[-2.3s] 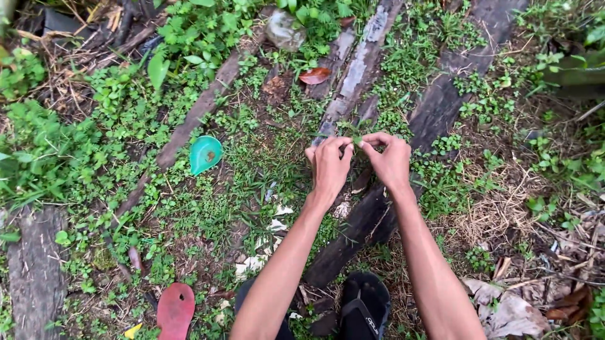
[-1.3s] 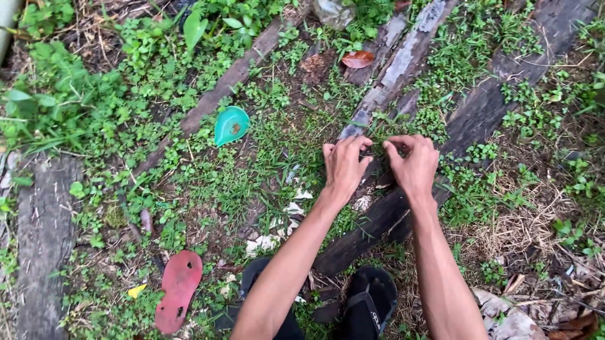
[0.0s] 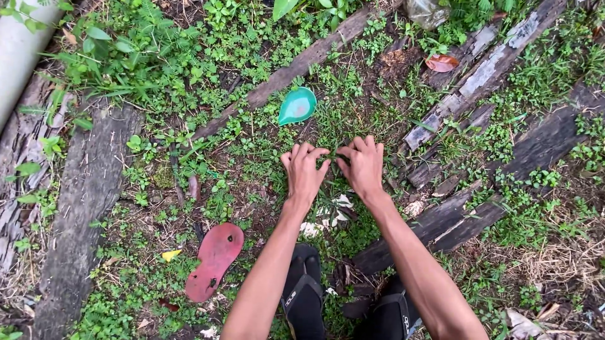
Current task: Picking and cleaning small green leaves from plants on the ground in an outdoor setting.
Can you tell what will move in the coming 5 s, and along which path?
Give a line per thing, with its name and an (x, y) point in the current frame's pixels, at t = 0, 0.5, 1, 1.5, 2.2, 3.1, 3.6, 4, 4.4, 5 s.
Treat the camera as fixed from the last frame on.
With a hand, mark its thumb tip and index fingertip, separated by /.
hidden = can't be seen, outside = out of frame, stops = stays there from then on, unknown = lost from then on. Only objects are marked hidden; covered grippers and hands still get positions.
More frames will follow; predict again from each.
small green grass sprig: hidden hidden (332, 163) (338, 167) (450, 132) (472, 146) hidden hidden hidden hidden
left hand: (329, 163)/(327, 152) (330, 161)/(328, 157) (328, 167)/(325, 163) (333, 173)/(331, 169) (443, 137)/(441, 133) (457, 156)/(458, 150) (348, 155)/(351, 146) (330, 186)/(328, 181) stops
right hand: (340, 161)/(339, 151) (339, 165)/(339, 155) (335, 170)/(336, 160) (342, 176)/(343, 168) (444, 145)/(453, 138) (462, 160)/(486, 151) (391, 161)/(391, 156) (339, 193)/(341, 183) (335, 190)/(340, 181) (335, 188)/(338, 181)

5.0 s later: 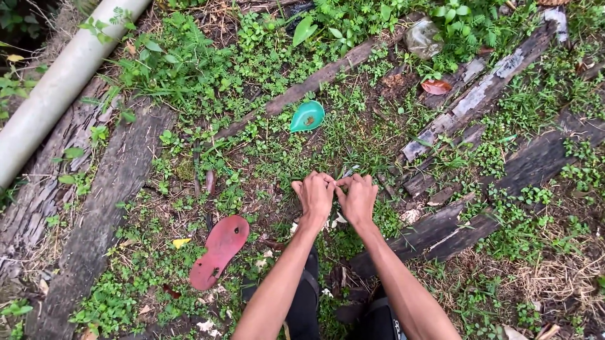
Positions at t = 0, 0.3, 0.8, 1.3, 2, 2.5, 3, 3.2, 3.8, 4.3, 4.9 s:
small green grass sprig: (337, 183) (340, 180) (422, 139) (453, 161) hidden hidden hidden hidden hidden hidden hidden
small green leaf: hidden hidden hidden hidden hidden hidden (360, 153) (374, 141) (455, 158) hidden hidden
left hand: (333, 184)/(331, 183) (336, 181)/(337, 182) (416, 148)/(412, 148) (450, 162)/(447, 161) (345, 153)/(346, 146) (351, 162)/(351, 149) (357, 153)/(356, 150) (375, 145)/(371, 142) (452, 161)/(450, 160) (452, 162)/(448, 150) (422, 155)/(422, 144)
right hand: (336, 190)/(340, 185) (341, 185)/(342, 182) (417, 152)/(422, 149) (448, 171)/(454, 166) (370, 156)/(372, 146) (359, 159)/(360, 149) (362, 155)/(363, 149) (374, 149)/(376, 141) (461, 161)/(464, 159) (459, 160)/(464, 155) (431, 157)/(435, 152)

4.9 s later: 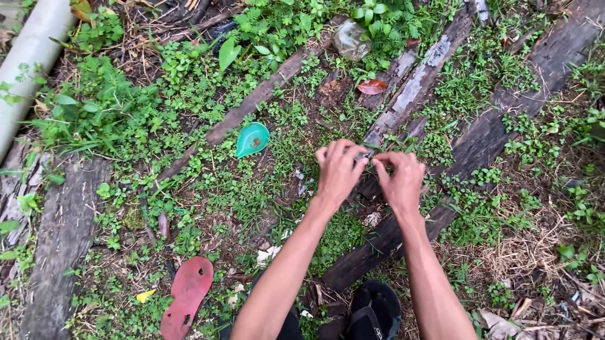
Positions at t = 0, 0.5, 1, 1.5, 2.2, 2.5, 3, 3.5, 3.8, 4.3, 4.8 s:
small green leaf sprig: hidden hidden hidden (339, 160) (400, 157) (394, 157) (398, 154) hidden hidden hidden hidden
left hand: (366, 163)/(363, 152) (321, 181)/(319, 165) (324, 170)/(321, 165) (336, 163)/(333, 160) (397, 157)/(396, 154) (390, 157)/(386, 154) (392, 162)/(390, 153) (379, 166)/(378, 157) (324, 164)/(324, 158) (319, 183)/(317, 171) (320, 175)/(318, 172)
right hand: (375, 163)/(377, 158) (334, 177)/(330, 162) (333, 170)/(331, 163) (341, 163)/(344, 156) (399, 164)/(407, 159) (395, 163)/(403, 155) (400, 160)/(404, 156) (393, 164)/(396, 156) (354, 172)/(351, 164) (330, 182)/(324, 166) (332, 179)/(327, 172)

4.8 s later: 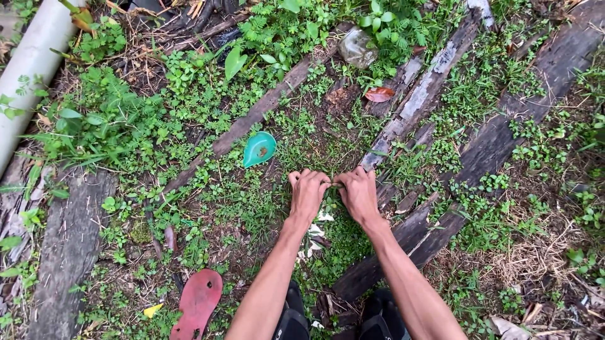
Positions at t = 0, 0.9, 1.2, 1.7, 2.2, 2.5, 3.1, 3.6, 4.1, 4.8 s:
small green leaf: (332, 184) (407, 161) (408, 166) (401, 168) hidden hidden hidden hidden hidden hidden
small green leaf: hidden hidden hidden hidden hidden hidden hidden hidden (333, 190) (398, 160)
left hand: (329, 185)/(328, 181) (407, 165)/(398, 161) (407, 168)/(403, 164) (397, 172)/(394, 165) (394, 165)/(390, 164) (401, 169)/(393, 168) (321, 178)/(322, 171) (328, 194)/(326, 182) (328, 190)/(326, 187) (394, 161)/(396, 156)
right hand: (341, 188)/(337, 181) (408, 164)/(413, 160) (411, 169)/(415, 165) (405, 170)/(413, 166) (413, 167)/(418, 165) (413, 171)/(417, 164) (360, 181)/(355, 172) (340, 193)/(335, 181) (337, 194)/(335, 184) (403, 168)/(406, 160)

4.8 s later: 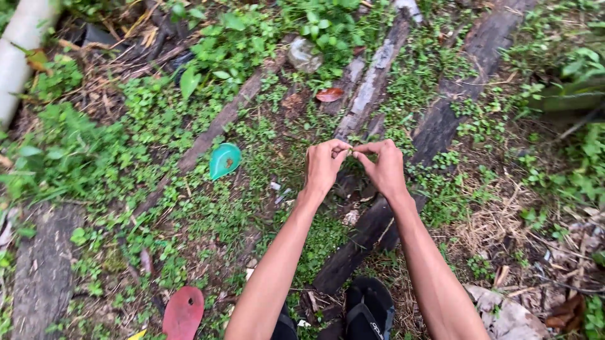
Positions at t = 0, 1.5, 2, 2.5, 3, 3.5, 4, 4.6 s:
left hand: (347, 151)/(348, 146) (358, 154)/(353, 120) unknown
right hand: (356, 156)/(358, 148) (388, 156)/(392, 130) unknown

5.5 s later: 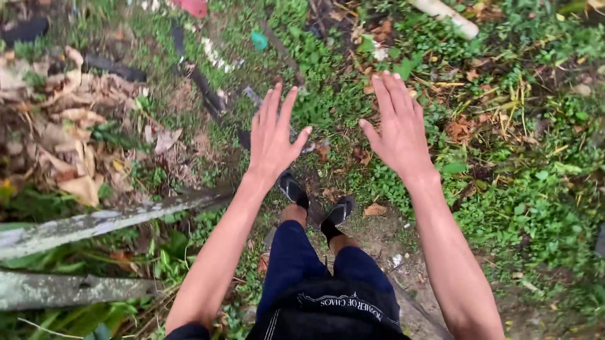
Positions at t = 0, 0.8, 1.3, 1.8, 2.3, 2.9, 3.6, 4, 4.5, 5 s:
broad-leaved green sprig: hidden hidden hidden (292, 98) (292, 98) (291, 100) (259, 92) (244, 106) hidden hidden
left hand: (308, 129)/(291, 88) (243, 111)/(227, 91) (275, 108)/(269, 95) (294, 107)/(293, 98) (294, 107)/(294, 100) (292, 108)/(294, 103) (265, 98)/(263, 95) (250, 111)/(248, 109) (250, 112)/(241, 108) (281, 107)/(279, 104)
right hand: (362, 125)/(378, 77) (282, 91)/(277, 67) (295, 94)/(291, 83) (304, 103)/(301, 94) (303, 106)/(298, 99) (300, 108)/(296, 102) (268, 98)/(268, 97) (255, 112)/(255, 110) (256, 112)/(255, 109) (291, 97)/(289, 94)

